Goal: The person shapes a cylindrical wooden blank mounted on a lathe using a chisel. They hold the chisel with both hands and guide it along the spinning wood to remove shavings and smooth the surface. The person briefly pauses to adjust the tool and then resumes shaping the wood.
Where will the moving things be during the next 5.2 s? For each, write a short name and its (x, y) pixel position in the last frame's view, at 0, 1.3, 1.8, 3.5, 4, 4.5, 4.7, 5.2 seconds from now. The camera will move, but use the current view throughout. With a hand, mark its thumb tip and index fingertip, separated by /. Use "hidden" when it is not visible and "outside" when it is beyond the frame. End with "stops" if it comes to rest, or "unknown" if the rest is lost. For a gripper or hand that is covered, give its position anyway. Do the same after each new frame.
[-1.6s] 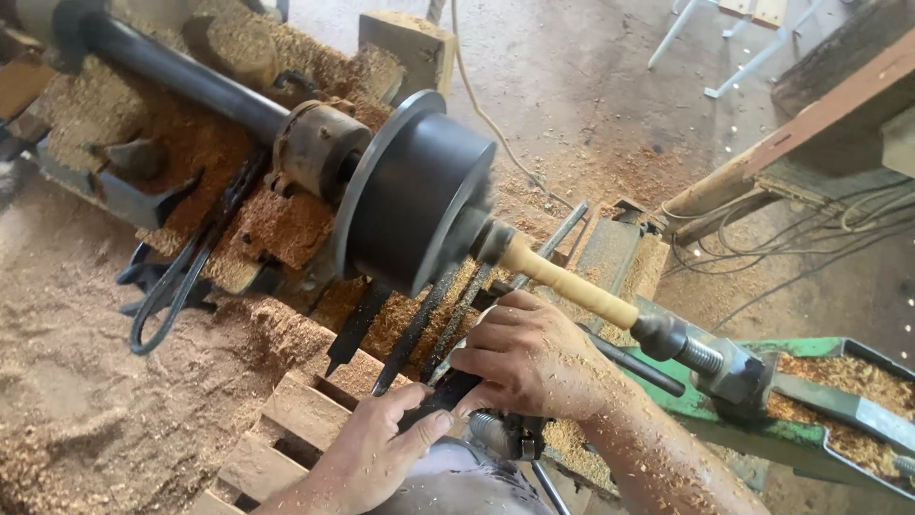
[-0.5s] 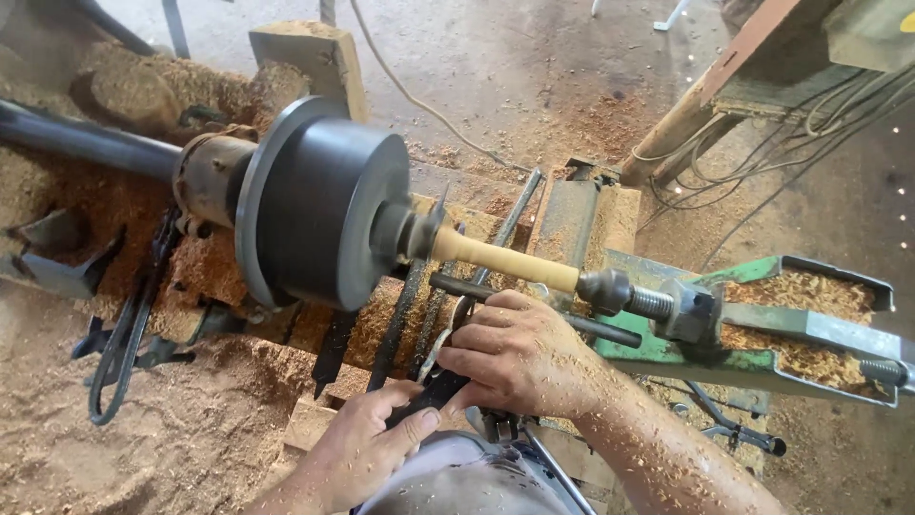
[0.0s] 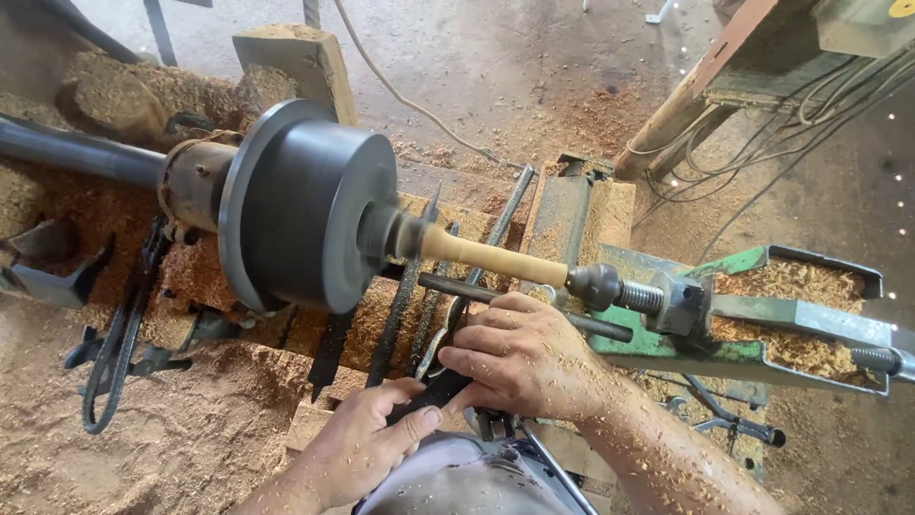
dark flat metal chisel: (445, 386) (441, 380) (422, 377) hidden outside (503, 398) (495, 388) (496, 382)
left hand: (438, 412)/(436, 424) (435, 404)/(435, 416) (412, 405)/(411, 419) outside outside/(588, 514) (503, 416)/(490, 369) (480, 386)/(474, 351) (482, 354)/(482, 332)
right hand: (448, 406)/(441, 357) (444, 401)/(439, 352) (430, 387)/(417, 352) unknown

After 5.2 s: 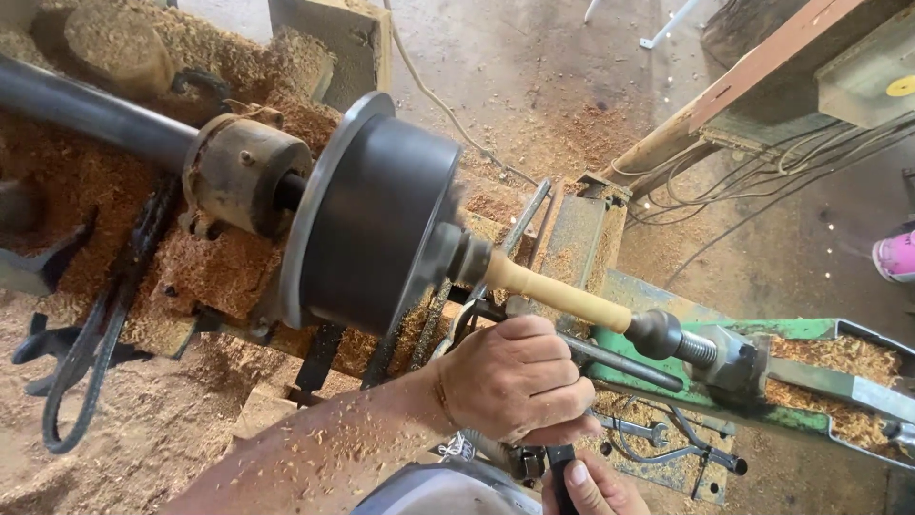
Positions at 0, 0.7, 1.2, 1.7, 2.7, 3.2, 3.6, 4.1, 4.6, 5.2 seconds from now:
dark flat metal chisel: (552, 426) (555, 424) (563, 432) (580, 440) (610, 456) (626, 462) (628, 464) (631, 465) (633, 465) (593, 442)
left hand: (599, 424)/(581, 391) (600, 405)/(584, 383) (619, 410)/(600, 390) (645, 416)/(620, 402) (696, 446)/(653, 435) (718, 459)/(672, 443) (724, 474)/(676, 446) (724, 483)/(683, 451) (721, 478)/(683, 451) (663, 438)/(629, 420)
right hand: (570, 462)/(549, 482) (574, 468)/(550, 474) (579, 478)/(565, 461) (588, 478)/(562, 488) (608, 492)/(578, 503) (619, 500)/outside (620, 502)/outside (623, 506)/outside (625, 502)/(590, 513) (598, 475)/(571, 493)

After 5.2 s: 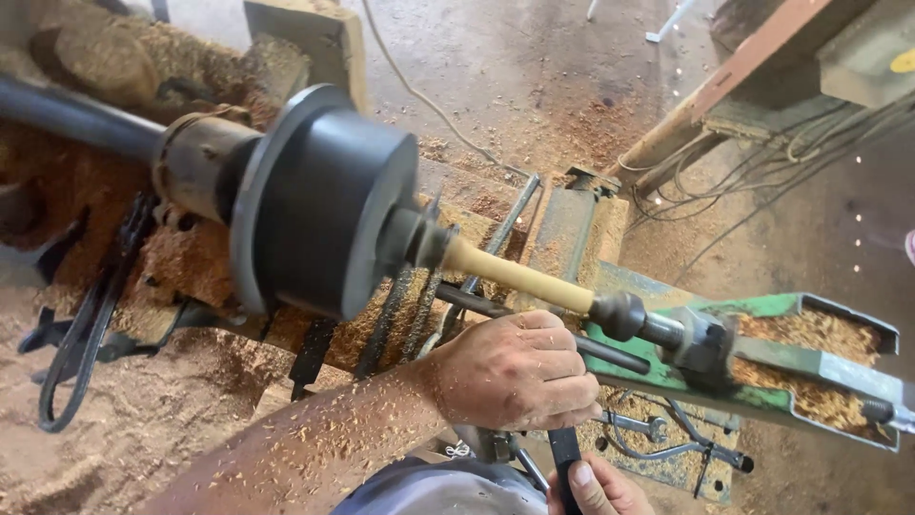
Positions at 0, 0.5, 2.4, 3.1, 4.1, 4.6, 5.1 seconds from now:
dark flat metal chisel: (559, 425) (538, 413) (510, 403) (506, 401) (500, 400) (463, 391) (513, 403)
left hand: (603, 409)/(574, 394) (561, 393)/(530, 382) (507, 371)/(495, 365) (503, 372)/(495, 361) (491, 372)/(488, 357) (495, 370)/(491, 357) (507, 366)/(503, 359)
right hand: (575, 462)/(551, 482) (565, 460)/(543, 474) (545, 452)/(526, 470) (542, 444)/(526, 474) (535, 445)/(516, 470) unknown

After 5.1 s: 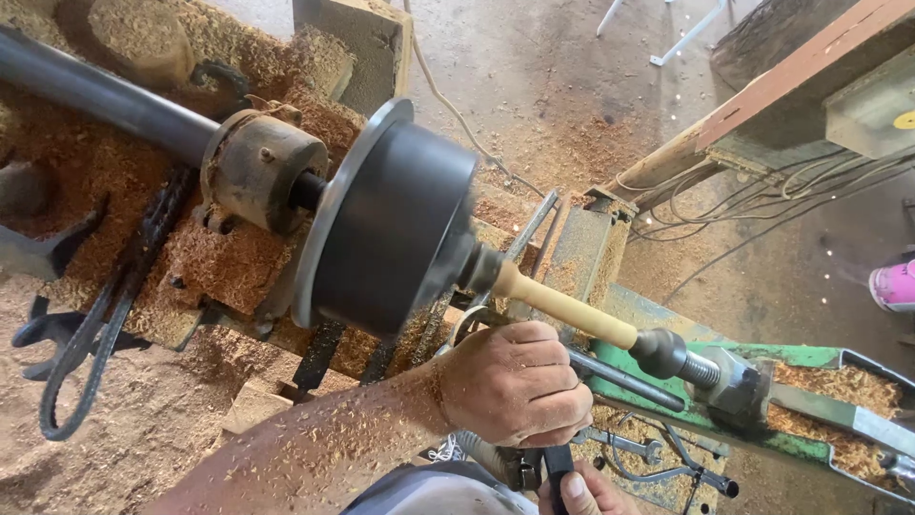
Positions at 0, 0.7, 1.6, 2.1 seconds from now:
dark flat metal chisel: (550, 431) (566, 438) (586, 450) (601, 459)
left hand: (586, 408)/(573, 398) (622, 418)/(604, 407) (656, 440)/(637, 425) (685, 457)/(651, 444)
right hand: (568, 475)/(544, 488) (576, 479)/(567, 502) (585, 489)/(564, 503) (595, 498)/(567, 510)

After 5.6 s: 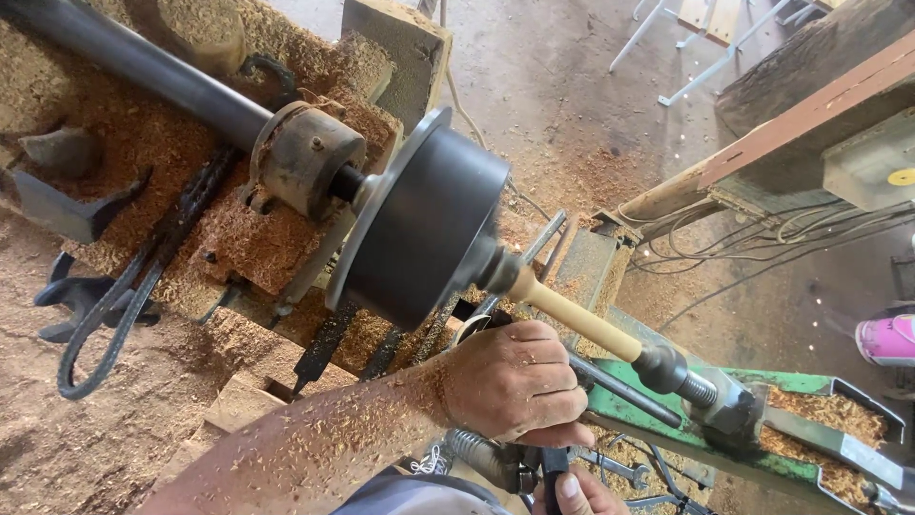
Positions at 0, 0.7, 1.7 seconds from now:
left hand: (592, 440)/(566, 401) (590, 437)/(568, 399) (629, 438)/(593, 415)
right hand: (564, 476)/(535, 480) (560, 474)/(534, 485) (570, 483)/(550, 500)

